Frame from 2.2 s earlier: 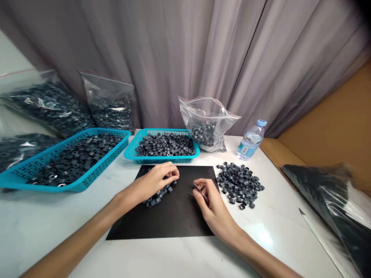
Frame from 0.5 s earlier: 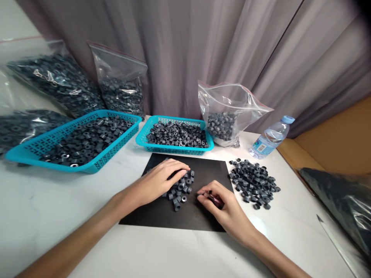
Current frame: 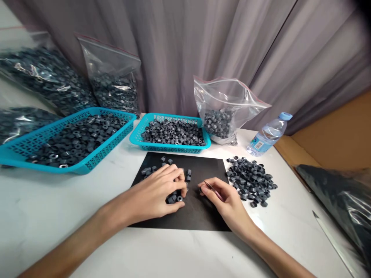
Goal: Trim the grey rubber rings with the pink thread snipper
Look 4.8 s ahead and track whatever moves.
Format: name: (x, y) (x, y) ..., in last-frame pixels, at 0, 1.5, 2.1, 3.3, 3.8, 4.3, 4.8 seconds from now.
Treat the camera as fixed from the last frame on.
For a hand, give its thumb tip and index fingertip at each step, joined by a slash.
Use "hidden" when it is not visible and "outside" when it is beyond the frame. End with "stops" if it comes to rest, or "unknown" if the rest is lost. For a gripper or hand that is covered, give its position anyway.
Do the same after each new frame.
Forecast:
grey rubber ring: (180, 198) (198, 187) (202, 190) (200, 194) stops
left hand: (186, 203)/(184, 200) (198, 178)/(207, 180) (202, 185)/(208, 188) (205, 187)/(208, 199) (203, 188)/(207, 199) (203, 188)/(205, 203) (205, 188)/(206, 202)
right hand: (203, 188)/(199, 188) (209, 191)/(202, 181) (208, 194)/(201, 180) (213, 186)/(207, 195) (209, 189)/(207, 198) (208, 192)/(207, 202) (211, 188)/(213, 201)

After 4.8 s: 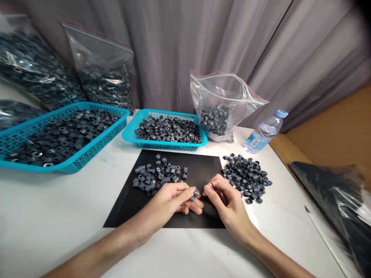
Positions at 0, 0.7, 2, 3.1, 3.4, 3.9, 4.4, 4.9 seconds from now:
pink thread snipper: (217, 190) (210, 181) (192, 179) stops
grey rubber ring: (195, 195) (165, 170) hidden hidden hidden hidden hidden hidden
handful of grey rubber rings: hidden hidden (157, 201) (159, 203) (160, 198) (152, 186) (164, 192) (164, 188)
left hand: (200, 186)/(202, 200) (171, 160)/(178, 166) (173, 180)/(171, 200) (172, 177)/(174, 203) (173, 179)/(171, 199) (167, 171)/(157, 186) (179, 186)/(177, 197) (179, 186)/(175, 197)
right hand: (207, 186)/(209, 199) (210, 184)/(205, 171) (179, 204)/(166, 202) (184, 200)/(177, 197) (187, 193)/(179, 184) (179, 190)/(174, 190) (185, 193)/(182, 195) (186, 196)/(182, 188)

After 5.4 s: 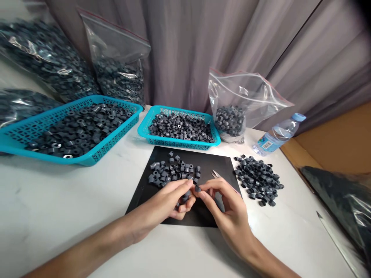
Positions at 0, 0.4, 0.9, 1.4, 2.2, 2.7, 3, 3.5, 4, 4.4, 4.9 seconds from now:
handful of grey rubber rings: (184, 198) (184, 198) (183, 199) (184, 198) (185, 196) (186, 199) (173, 179) (179, 190) (178, 192) (179, 193) (184, 197)
left hand: (196, 180)/(194, 197) (198, 178)/(198, 195) (195, 185)/(202, 194) (199, 183)/(203, 192) (195, 186)/(202, 191) (198, 179)/(201, 196) (187, 166)/(187, 178) (190, 173)/(199, 185) (191, 175)/(199, 185) (190, 179)/(197, 185) (197, 177)/(202, 190)
right hand: (203, 195)/(200, 192) (205, 194)/(201, 184) (204, 198)/(202, 194) (203, 197)/(201, 185) (214, 195)/(209, 189) (202, 196)/(198, 185) (199, 190)/(199, 183) (208, 191)/(202, 188) (207, 188)/(199, 178) (198, 190)/(195, 191) (204, 194)/(201, 190)

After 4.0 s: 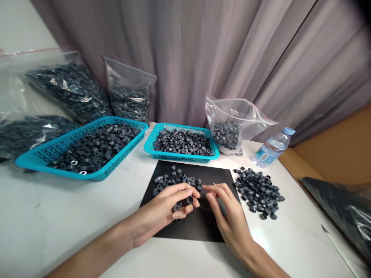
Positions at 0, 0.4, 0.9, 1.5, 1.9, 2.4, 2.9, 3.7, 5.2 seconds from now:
handful of grey rubber rings: (183, 203) (183, 204) (188, 208) (174, 183) (182, 195) (190, 208) (182, 193) (189, 209) (185, 200)
left hand: (194, 187)/(201, 197) (193, 191)/(200, 196) (199, 189)/(204, 201) (182, 171)/(183, 180) (190, 178)/(192, 191) (200, 193)/(202, 202) (189, 179)/(192, 191) (197, 192)/(201, 194) (194, 183)/(199, 195)
right hand: (210, 199)/(202, 190) (201, 202)/(199, 203) (206, 206)/(204, 201) (181, 231)/(177, 220) (212, 199)/(209, 199) (205, 208)/(203, 199) (189, 210)/(189, 211) (202, 213)/(198, 207) (205, 201)/(197, 196)

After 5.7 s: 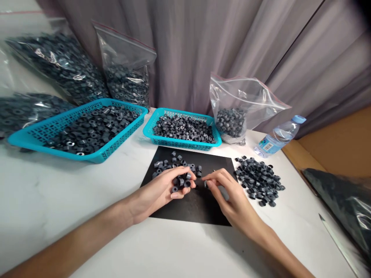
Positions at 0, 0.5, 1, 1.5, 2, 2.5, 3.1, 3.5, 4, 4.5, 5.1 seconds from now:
handful of grey rubber rings: (181, 181) (186, 192) (185, 195) (182, 187) (184, 190) (186, 191) (186, 192) (187, 192) (186, 198) stops
left hand: (190, 167)/(196, 178) (197, 176)/(201, 186) (199, 181)/(202, 188) (195, 173)/(196, 180) (194, 176)/(199, 185) (201, 180)/(200, 192) (197, 175)/(200, 189) (194, 176)/(198, 187) (198, 181)/(198, 197) (198, 183)/(200, 190) (200, 183)/(201, 191)
right hand: (209, 183)/(201, 180) (206, 189)/(203, 185) (213, 185)/(204, 185) (200, 189)/(193, 188) (209, 188)/(200, 182) (207, 192)/(201, 188) (209, 188)/(207, 189) (210, 182)/(203, 174) (203, 181)/(197, 181) (206, 195)/(204, 188) (210, 191)/(206, 188)

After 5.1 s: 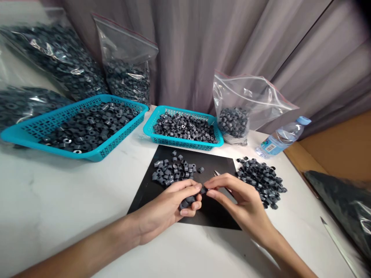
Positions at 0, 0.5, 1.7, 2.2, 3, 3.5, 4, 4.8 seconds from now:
grey rubber ring: (201, 170) (201, 170) (201, 170) (201, 170) (207, 188) (208, 193) (202, 186) (200, 188)
left hand: (203, 184)/(203, 193) (201, 178)/(206, 189) (203, 187)/(205, 195) (203, 189)/(204, 204) (202, 179)/(204, 193) (209, 185)/(206, 198) (205, 181)/(204, 192) (202, 179)/(202, 191)
right hand: (213, 193)/(208, 190) (208, 194)/(203, 189) (196, 204)/(194, 193) (208, 182)/(203, 170) (206, 193)/(206, 187) (205, 198)/(208, 193) (208, 187)/(205, 186) (207, 188)/(203, 189)

